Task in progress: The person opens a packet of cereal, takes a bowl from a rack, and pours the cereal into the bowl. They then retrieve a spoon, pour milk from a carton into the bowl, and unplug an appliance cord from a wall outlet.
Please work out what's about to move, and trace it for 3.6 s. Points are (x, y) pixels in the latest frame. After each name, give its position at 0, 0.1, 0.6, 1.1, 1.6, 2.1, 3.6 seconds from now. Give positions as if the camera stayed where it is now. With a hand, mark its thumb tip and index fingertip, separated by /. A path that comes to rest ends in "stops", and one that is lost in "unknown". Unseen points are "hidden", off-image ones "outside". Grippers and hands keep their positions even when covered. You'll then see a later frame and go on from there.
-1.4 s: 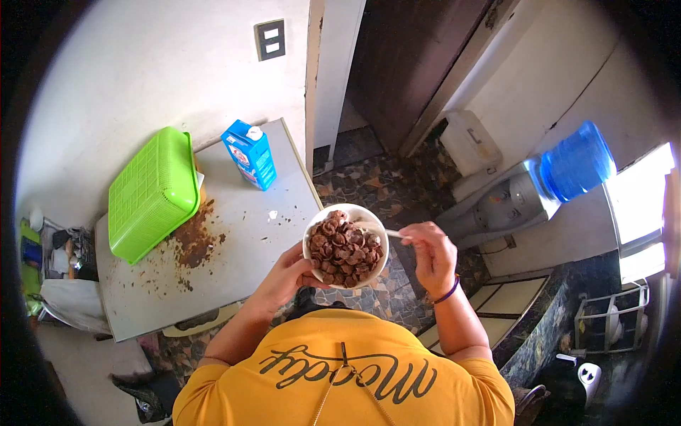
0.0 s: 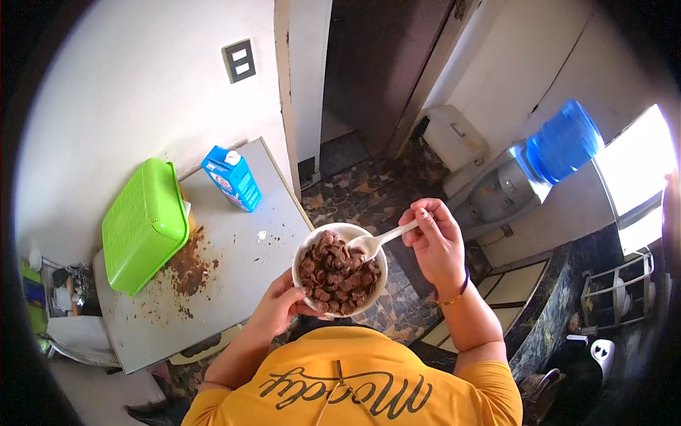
white bowl of chocolate cereal: (339, 271) (340, 275) (351, 301) (364, 292) (364, 286) (371, 279) (379, 286)
white plastic spoon: (389, 235) (395, 237) (473, 293) (473, 255) (437, 294) (434, 267) (438, 270)
left hand: (305, 291)/(315, 267) (303, 294)/(311, 268) (308, 319)/(321, 288) (320, 297)/(335, 271) (324, 281)/(344, 263) (323, 268)/(344, 269) (333, 284)/(355, 278)
right hand: (423, 210)/(415, 206) (435, 203)/(425, 200) (511, 239)/(487, 238) (524, 249)/(520, 238) (434, 310)/(455, 289) unknown

